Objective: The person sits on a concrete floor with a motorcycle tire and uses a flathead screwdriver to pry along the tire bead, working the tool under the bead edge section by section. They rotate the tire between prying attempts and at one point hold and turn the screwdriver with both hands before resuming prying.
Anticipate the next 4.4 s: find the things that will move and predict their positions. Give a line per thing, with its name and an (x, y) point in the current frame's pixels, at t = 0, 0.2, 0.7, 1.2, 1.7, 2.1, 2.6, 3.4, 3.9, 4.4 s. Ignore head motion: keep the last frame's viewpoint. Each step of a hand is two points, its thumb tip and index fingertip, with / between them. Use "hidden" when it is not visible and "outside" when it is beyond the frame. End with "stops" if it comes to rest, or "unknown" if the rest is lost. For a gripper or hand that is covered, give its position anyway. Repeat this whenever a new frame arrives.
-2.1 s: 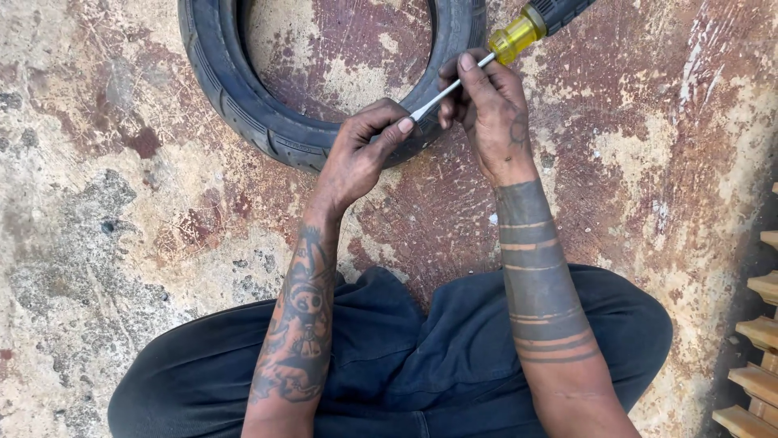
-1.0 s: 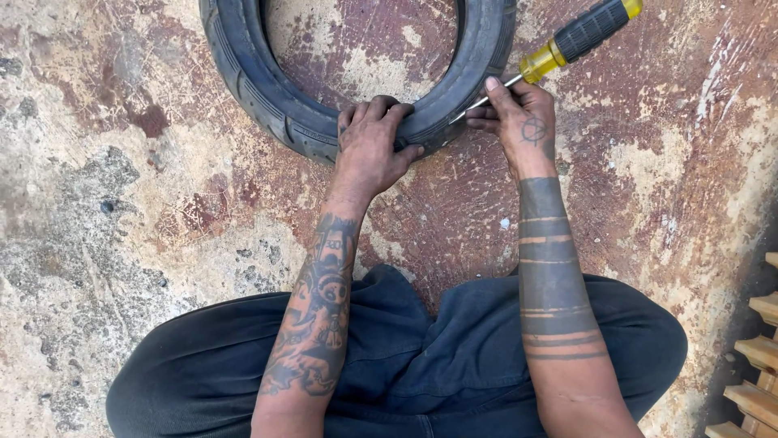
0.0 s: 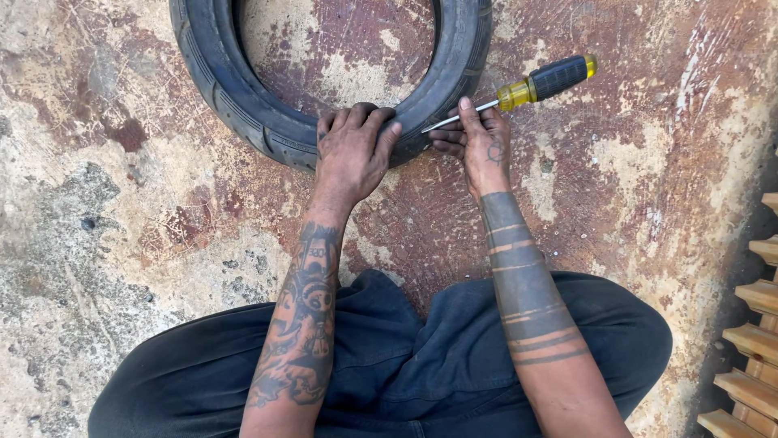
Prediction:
flathead screwdriver with yellow and black handle: (515, 95) (514, 89) (503, 90) (486, 98) (464, 73) (604, 70) (675, 132) (643, 214) (625, 224) (639, 209)
left hand: (399, 132)/(391, 116) (394, 124)/(393, 114) (407, 156)/(392, 106) (393, 156)/(386, 101) (383, 161)/(384, 95) (389, 145)/(380, 110) (410, 165)/(420, 118) (466, 267)/(468, 231) (463, 270)/(462, 251) (434, 239)/(432, 233)
right hand: (470, 100)/(457, 115) (464, 99)/(454, 115) (449, 102)/(439, 117) (427, 108)/(419, 122) (408, 103)/(403, 121) (518, 75)/(492, 80) (523, 175)/(510, 167) (541, 215)/(527, 209) (509, 217)/(499, 209) (526, 208)/(518, 203)

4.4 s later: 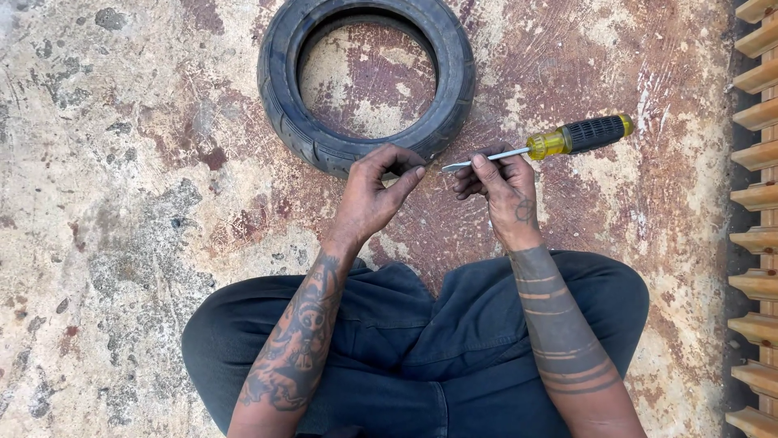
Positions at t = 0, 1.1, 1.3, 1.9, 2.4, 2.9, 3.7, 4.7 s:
flathead screwdriver with yellow and black handle: (546, 145) (534, 146) (535, 144) (494, 156) (503, 146) (479, 153) (482, 151) (497, 145)
left hand: (423, 174)/(421, 169) (442, 192)/(442, 182) (440, 188)/(444, 181) (439, 212)/(435, 206) (443, 210)/(439, 208) (437, 212)/(430, 209) (431, 207)/(426, 204) (428, 190)/(431, 188)
right hand: (480, 156)/(476, 159) (475, 171)/(469, 165) (476, 169)/(471, 163) (449, 185)/(451, 180) (465, 166)/(457, 169) (449, 171)/(452, 181) (447, 170)/(445, 178) (454, 160)/(456, 170)

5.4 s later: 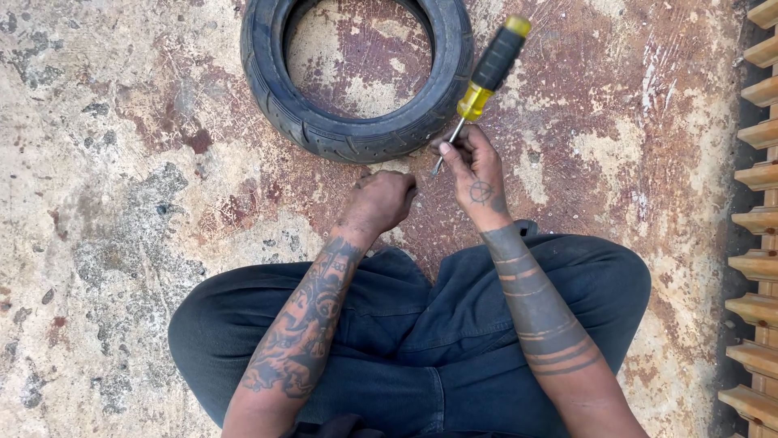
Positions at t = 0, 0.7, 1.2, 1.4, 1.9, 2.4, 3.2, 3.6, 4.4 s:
flathead screwdriver with yellow and black handle: (474, 101) (417, 143) (475, 152) (415, 142) (520, 105) (498, 97) (448, 111) (445, 123) (460, 133)
left hand: (412, 192)/(409, 193) (364, 171)/(353, 158) (369, 178)/(354, 141) (367, 180)/(358, 141) (371, 183)/(365, 150) (378, 184)/(359, 146) (397, 191)/(373, 140) stops
right hand: (447, 145)/(445, 139) (433, 180)/(432, 176) (453, 153)/(439, 172) (428, 174)/(435, 187) (491, 139)/(468, 149) (444, 92)/(434, 96) (406, 121)/(406, 127) (404, 128)/(403, 132) (416, 136)/(415, 138)

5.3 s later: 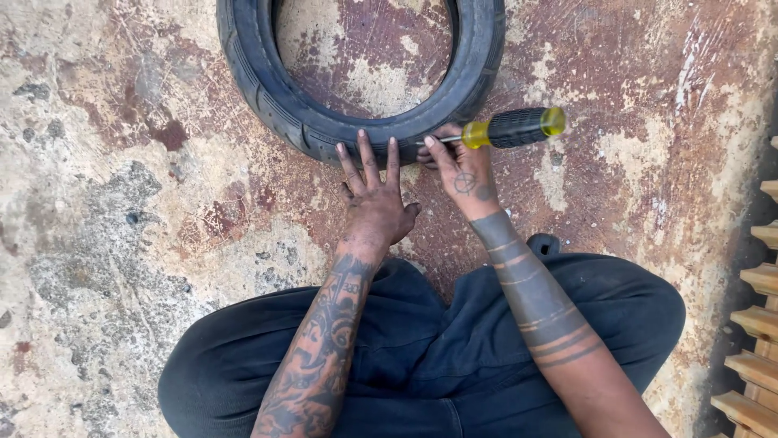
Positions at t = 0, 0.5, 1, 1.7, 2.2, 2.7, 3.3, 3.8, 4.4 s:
flathead screwdriver with yellow and black handle: (479, 134) (471, 137) (457, 153) (475, 115) (468, 122) (466, 123) (445, 138) (436, 148) (472, 136)
right hand: (431, 138)/(431, 140) (429, 143)/(429, 143) (412, 143)/(417, 144) (428, 133)/(427, 137) (424, 129)/(424, 129) (423, 131)/(424, 130) (409, 144)/(415, 136) (412, 151)/(416, 144) (425, 148)/(426, 143)

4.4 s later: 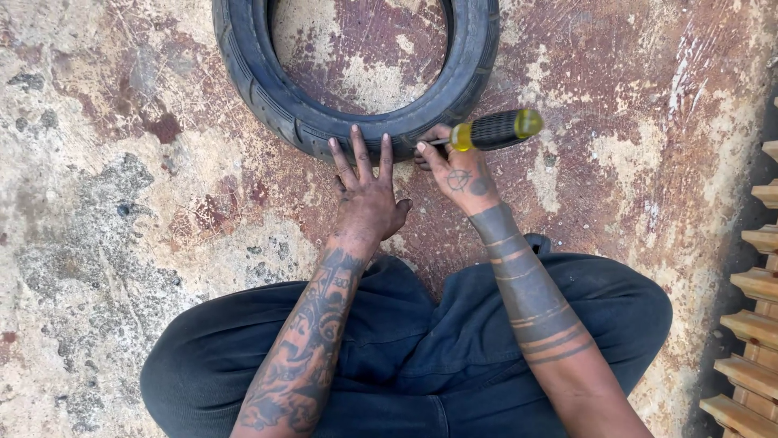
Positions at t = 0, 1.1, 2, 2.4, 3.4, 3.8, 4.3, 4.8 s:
flathead screwdriver with yellow and black handle: (466, 136) (447, 179) (461, 185) (487, 163) (488, 152) (479, 166) (496, 161) (482, 155)

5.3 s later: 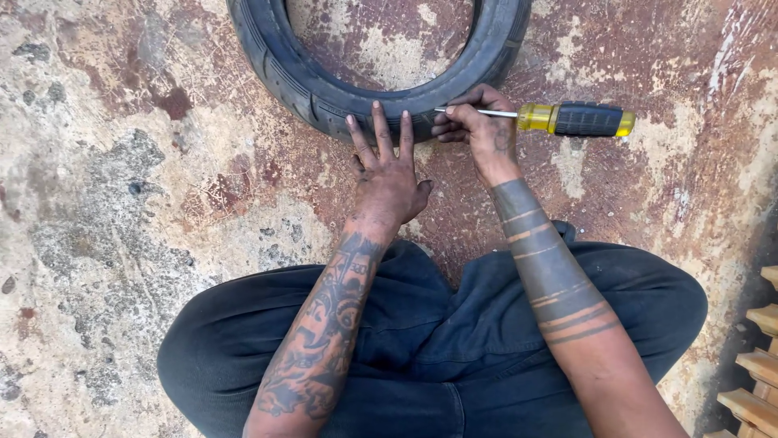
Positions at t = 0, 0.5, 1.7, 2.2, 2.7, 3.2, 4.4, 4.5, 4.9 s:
flathead screwdriver with yellow and black handle: (537, 118) (536, 108) (513, 135) (525, 129) (524, 138) (517, 129) (544, 120) (525, 123) (571, 109)
left hand: (429, 184)/(402, 116) (423, 184)/(417, 118) (428, 181)/(404, 109) (427, 182)/(404, 111) (431, 182)/(412, 111) (430, 184)/(413, 117) (432, 161)/(403, 107) (428, 148)/(416, 110) (429, 121)/(427, 124)
right hand: (450, 109)/(455, 105) (455, 115)/(455, 115) (442, 121)/(443, 117) (451, 122)/(456, 123) (449, 120)/(450, 120) (437, 120)/(445, 117) (458, 123)/(465, 117) (444, 136)/(449, 134) (466, 121)/(472, 114)

